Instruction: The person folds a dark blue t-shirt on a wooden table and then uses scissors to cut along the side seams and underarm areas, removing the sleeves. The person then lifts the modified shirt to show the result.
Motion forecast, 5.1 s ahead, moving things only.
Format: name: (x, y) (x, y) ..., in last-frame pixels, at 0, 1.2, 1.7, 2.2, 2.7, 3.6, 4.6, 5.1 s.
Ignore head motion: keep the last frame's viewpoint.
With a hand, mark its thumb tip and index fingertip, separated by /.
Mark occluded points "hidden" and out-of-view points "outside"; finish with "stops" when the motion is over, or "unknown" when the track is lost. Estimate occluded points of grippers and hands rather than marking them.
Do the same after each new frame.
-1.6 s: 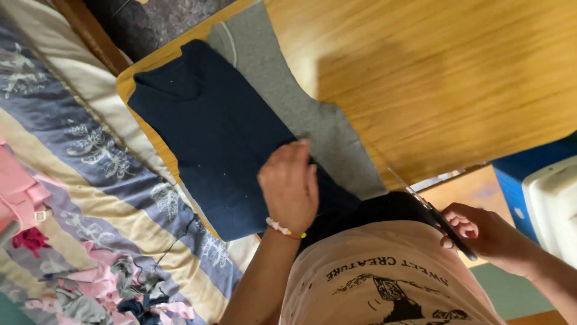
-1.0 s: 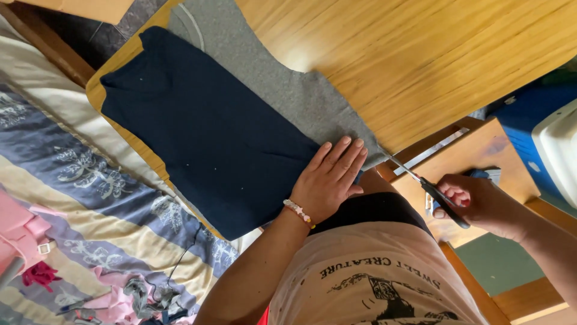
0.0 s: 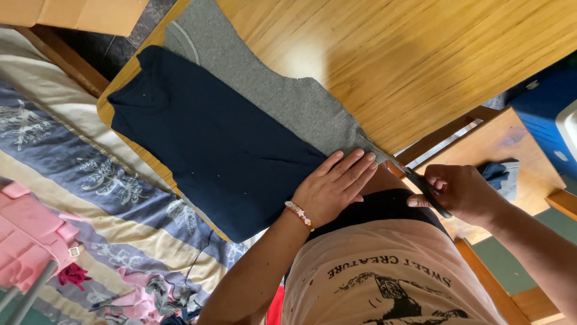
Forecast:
black and red scissors: (407, 172) (402, 168) (399, 164) (397, 162) (392, 160) (384, 157) (374, 149) (370, 145)
left hand: (364, 195)/(376, 166) (365, 197)/(378, 168) (364, 197)/(378, 169) (365, 197)/(378, 169) (365, 197)/(379, 169) (364, 199)/(379, 171) (364, 199)/(378, 174) (365, 200)/(373, 180)
right hand: (409, 203)/(435, 199) (403, 203)/(418, 191) (401, 199)/(418, 192) (396, 196)/(422, 189) (390, 192)/(410, 179) (381, 190)/(402, 177) (398, 175)/(401, 178) (398, 171)/(397, 175)

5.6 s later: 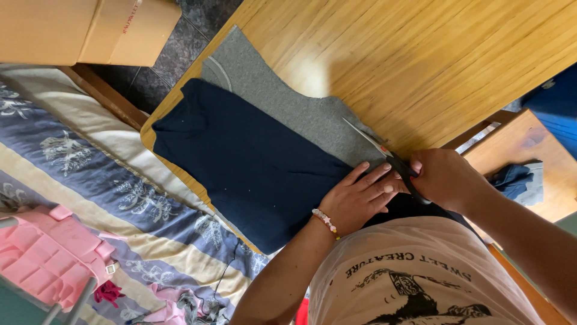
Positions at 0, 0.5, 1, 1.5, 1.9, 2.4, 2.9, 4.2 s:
black and red scissors: (385, 151) (381, 149) (377, 146) (372, 144) (368, 140) (365, 138) (362, 134) (357, 124)
left hand: (389, 207)/(394, 189) (390, 208)/(399, 188) (389, 208)/(401, 185) (390, 209)/(400, 186) (398, 208)/(401, 185) (398, 208)/(402, 185) stops
right hand: (415, 176)/(415, 179) (405, 173)/(410, 175) (401, 169)/(407, 172) (395, 167)/(404, 169) (386, 163)/(399, 168) (382, 161)/(397, 166) (379, 158)/(391, 163) (378, 150)/(382, 155)

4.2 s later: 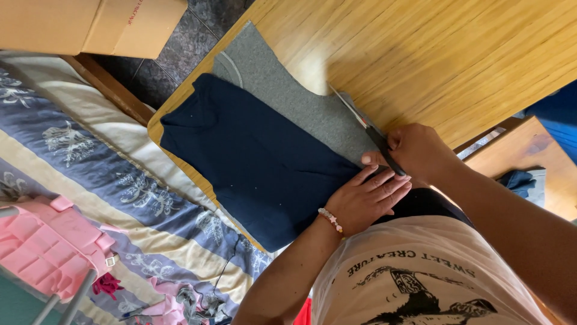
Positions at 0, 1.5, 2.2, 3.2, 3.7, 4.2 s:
black and red scissors: (366, 125) (419, 108) (544, 63) (475, 158) (484, 165) (439, 171)
dark blue t-shirt: (257, 162) (256, 162) (262, 159) (270, 139) (274, 145) (274, 146)
gray fabric panel: (305, 110) (330, 117) (330, 112) (337, 89) (406, 146) (406, 146)
gray fabric scrap strip: (356, 107) (356, 107) (461, 70) (481, 56) stops
left hand: (400, 209)/(412, 185) (332, 135)/(325, 109) (340, 168)/(315, 125) (377, 173)/(370, 117) (274, 154)/(262, 135) (273, 134)/(280, 117)
right hand: (387, 152)/(390, 157) (399, 148)/(414, 142) (469, 95)/(490, 75) (458, 190)/(458, 179) (462, 195)/(464, 185) (422, 204)/(429, 191)

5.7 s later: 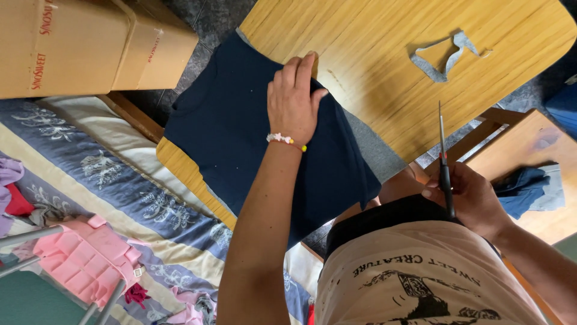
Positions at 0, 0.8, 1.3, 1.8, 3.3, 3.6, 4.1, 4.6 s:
black and red scissors: (444, 158) (436, 145) (393, 122) (358, 135) (347, 195) (300, 234) (280, 234) (277, 235)
dark blue t-shirt: (275, 144) (261, 149) (281, 124) (267, 157) stops
gray fabric panel: (374, 149) (374, 149) (374, 149) (374, 149) (374, 149) (256, 194) (253, 193) (257, 200)
left hand: (323, 90)/(313, 58) (345, 200)/(329, 165) (391, 194)/(358, 151) (236, 187)/(223, 186) (236, 182)/(235, 169) (237, 181)/(232, 179) (237, 187)/(242, 183) (233, 191)/(241, 192)
right hand: (426, 192)/(432, 183) (419, 180)/(428, 168) (385, 164)/(388, 149) (363, 173)/(361, 158) (360, 227)/(357, 214) (305, 262)/(310, 258) (277, 257)/(290, 260) (272, 261)/(281, 264)

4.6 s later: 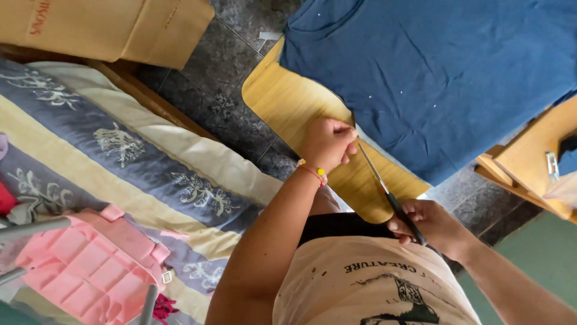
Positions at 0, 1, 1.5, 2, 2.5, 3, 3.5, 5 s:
black and red scissors: (389, 194) (432, 181) (448, 196) (453, 203) (451, 203) (444, 197) (423, 182) (429, 182)
gray fabric panel: (374, 147) (364, 129) (368, 137) (363, 129) (378, 148) (381, 145) (364, 126) (368, 134)
left hand: (355, 133)/(358, 136) (374, 139)/(374, 139) (388, 151)/(379, 155) (377, 137)/(370, 134) (376, 135)/(368, 145) (376, 133)/(369, 139) (372, 133)/(362, 130) (381, 152)/(382, 153)
right hand: (389, 225)/(399, 228) (444, 213)/(454, 214) (462, 228)/(472, 228) (475, 234)/(488, 234) (470, 232)/(480, 233) (463, 230)/(468, 229) (432, 211)/(438, 211) (439, 212)/(448, 212)

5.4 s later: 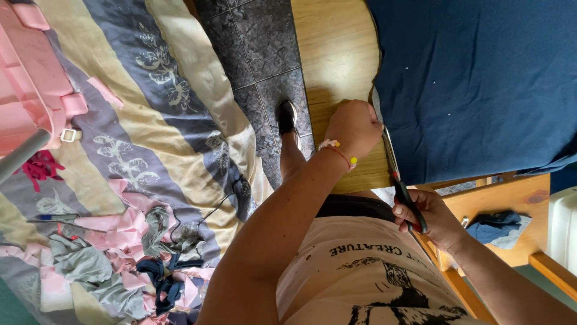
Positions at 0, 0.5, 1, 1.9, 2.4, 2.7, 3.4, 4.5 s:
black and red scissors: (397, 177) (397, 175) (396, 171) (396, 164) (396, 160) (395, 157) (395, 148) (394, 137)
right hand: (388, 208)/(395, 211) (388, 207)/(394, 209) (389, 204)/(392, 207) (386, 195)/(395, 202) (387, 186)/(395, 196) (387, 184)/(395, 196) (388, 172)/(395, 186) (389, 163)/(396, 178)

